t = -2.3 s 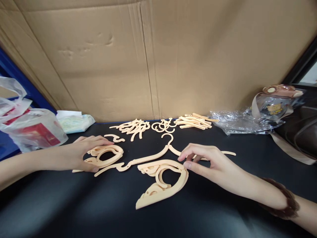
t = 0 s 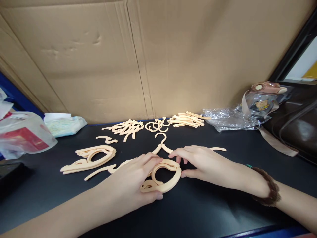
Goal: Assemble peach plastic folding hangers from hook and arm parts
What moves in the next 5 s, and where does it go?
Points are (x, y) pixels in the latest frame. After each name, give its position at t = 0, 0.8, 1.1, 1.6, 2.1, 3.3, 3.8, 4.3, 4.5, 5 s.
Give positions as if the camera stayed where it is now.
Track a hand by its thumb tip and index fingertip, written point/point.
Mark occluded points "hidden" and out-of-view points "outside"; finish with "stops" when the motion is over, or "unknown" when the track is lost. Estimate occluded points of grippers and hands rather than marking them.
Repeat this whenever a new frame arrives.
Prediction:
peach folding hanger: (159, 177) (107, 135) (88, 145) (89, 151) hidden (86, 154) stops
peach folding hanger: (161, 145) (161, 145) (161, 145) (161, 145) (161, 145) (177, 157) (165, 148) (160, 149) (160, 150) (165, 152)
left hand: (161, 195)/(168, 165) (112, 146)/(117, 127) (89, 149)/(96, 134) (88, 159)/(101, 143) unknown
right hand: (179, 175)/(169, 160) (182, 158)/(175, 149) (180, 160)/(174, 151) (179, 160)/(174, 151) (180, 160)/(174, 151) (205, 164)/(212, 158) (201, 156)/(204, 153) (193, 147)/(197, 143) (193, 151)/(202, 151) (192, 160)/(179, 154)

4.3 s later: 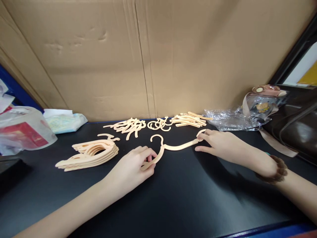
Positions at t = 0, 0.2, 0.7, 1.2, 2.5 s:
peach folding hanger: (163, 147) (164, 148) (170, 150) (179, 162) (171, 173)
left hand: (151, 163)/(156, 161) (151, 166)/(156, 164) (154, 163)/(158, 164) (149, 165)/(171, 168) (164, 187)/(169, 156)
right hand: (196, 146)/(200, 142) (197, 149)/(205, 150) (197, 158)/(183, 152) (195, 148)/(184, 140) (183, 196)/(167, 158)

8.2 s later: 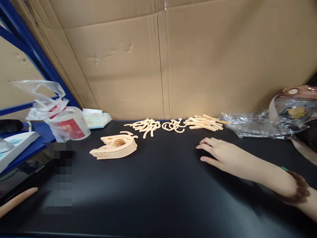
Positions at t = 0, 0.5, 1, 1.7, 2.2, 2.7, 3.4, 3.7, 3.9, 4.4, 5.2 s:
peach notched hanger end piece: hidden hidden hidden hidden hidden hidden (175, 151) (190, 202) stops
peach curved hanger arm: hidden hidden hidden hidden hidden (203, 126) (196, 132) (194, 135) (192, 139) (191, 147) (192, 148)
peach curved hanger arm: hidden hidden hidden hidden hidden hidden hidden (201, 126) (201, 126) (201, 126) (194, 142)
right hand: (202, 157)/(198, 150) (203, 156)/(198, 150) (208, 138)/(206, 131) (215, 129)/(210, 129) (216, 124)/(209, 121) (216, 128)/(212, 127) (213, 128)/(213, 130) (210, 131)/(209, 132) (207, 133)/(207, 135) (206, 137)/(201, 130) (200, 146)/(195, 140)

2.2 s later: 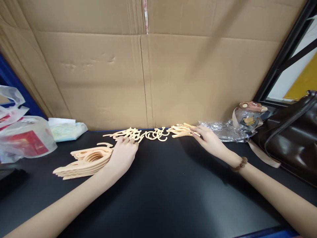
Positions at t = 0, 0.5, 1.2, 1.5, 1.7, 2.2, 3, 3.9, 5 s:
peach notched hanger end piece: hidden hidden (154, 162) (168, 214) (168, 214) (168, 214) (168, 214) (166, 210) (170, 177)
peach notched hanger end piece: hidden hidden hidden hidden hidden hidden (151, 151) (149, 162) (149, 162)
peach curved hanger arm: hidden (183, 136) (178, 141) (176, 144) (174, 148) (173, 157) (174, 157) (171, 167) (169, 169)
peach curved hanger arm: hidden hidden hidden (182, 135) (182, 135) (182, 136) (174, 151) (170, 162) (171, 161)
left hand: (133, 146)/(134, 149) (139, 148)/(138, 146) (149, 145)/(149, 150) (153, 157)/(154, 160) (146, 152)/(141, 142) (144, 152)/(136, 142) (172, 204)/(181, 163) (159, 207)/(172, 204) (153, 137)/(154, 139)
right hand: (194, 133)/(188, 130) (194, 136)/(191, 136) (192, 137)/(191, 139) (189, 140)/(188, 140) (187, 142)/(186, 144) (185, 146)/(182, 139) (180, 155)/(176, 149) (179, 167)/(174, 158) (181, 156)/(176, 156)

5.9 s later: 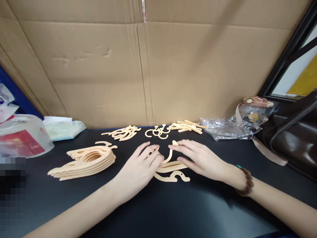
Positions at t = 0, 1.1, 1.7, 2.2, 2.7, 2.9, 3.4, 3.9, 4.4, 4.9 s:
peach curved hanger arm: (171, 169) (171, 169) (171, 169) (169, 166) (168, 163) (163, 168) (145, 138) (144, 144) (158, 141) (147, 131)
peach hanger hook: (169, 155) (166, 154) (173, 142) (188, 137) (187, 138) stops
left hand: (156, 161)/(161, 160) (158, 153)/(159, 159) (159, 164)/(160, 161) (160, 170)/(163, 170) (156, 158)/(161, 159) (151, 150)/(155, 150) (152, 145)/(154, 149) (152, 145)/(158, 152) (157, 152)/(157, 143) (150, 142)/(154, 141)
right hand: (181, 158)/(169, 149) (179, 160)/(171, 157) (180, 150)/(179, 150) (183, 143)/(180, 145) (181, 147)/(177, 147) (180, 149)/(176, 149) (180, 149)/(179, 147) (181, 146)/(180, 148) stops

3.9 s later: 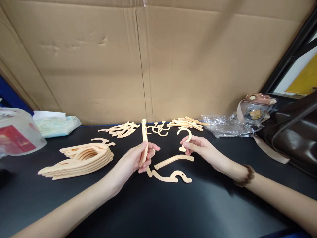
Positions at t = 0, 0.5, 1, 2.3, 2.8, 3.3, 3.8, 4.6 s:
peach curved hanger arm: (145, 141) (159, 138) (147, 127) (142, 174) (144, 180) (142, 183) (143, 178) (130, 160)
peach hanger hook: (187, 137) (187, 136) (187, 136) (185, 152) (183, 164) (179, 176) (176, 162) (153, 131)
left hand: (152, 142)/(159, 150) (159, 150)/(158, 140) (151, 140)/(155, 139) (166, 172)/(165, 181) (180, 193)/(168, 190) (170, 193)/(165, 190) (171, 183)/(172, 174) (150, 148)/(156, 146)
right hand: (183, 143)/(181, 145) (184, 142)/(182, 144) (184, 142)/(182, 143) (180, 164)/(178, 162) (181, 175)/(182, 174) (176, 188)/(174, 187) (174, 173)/(175, 173) (179, 161)/(175, 158)

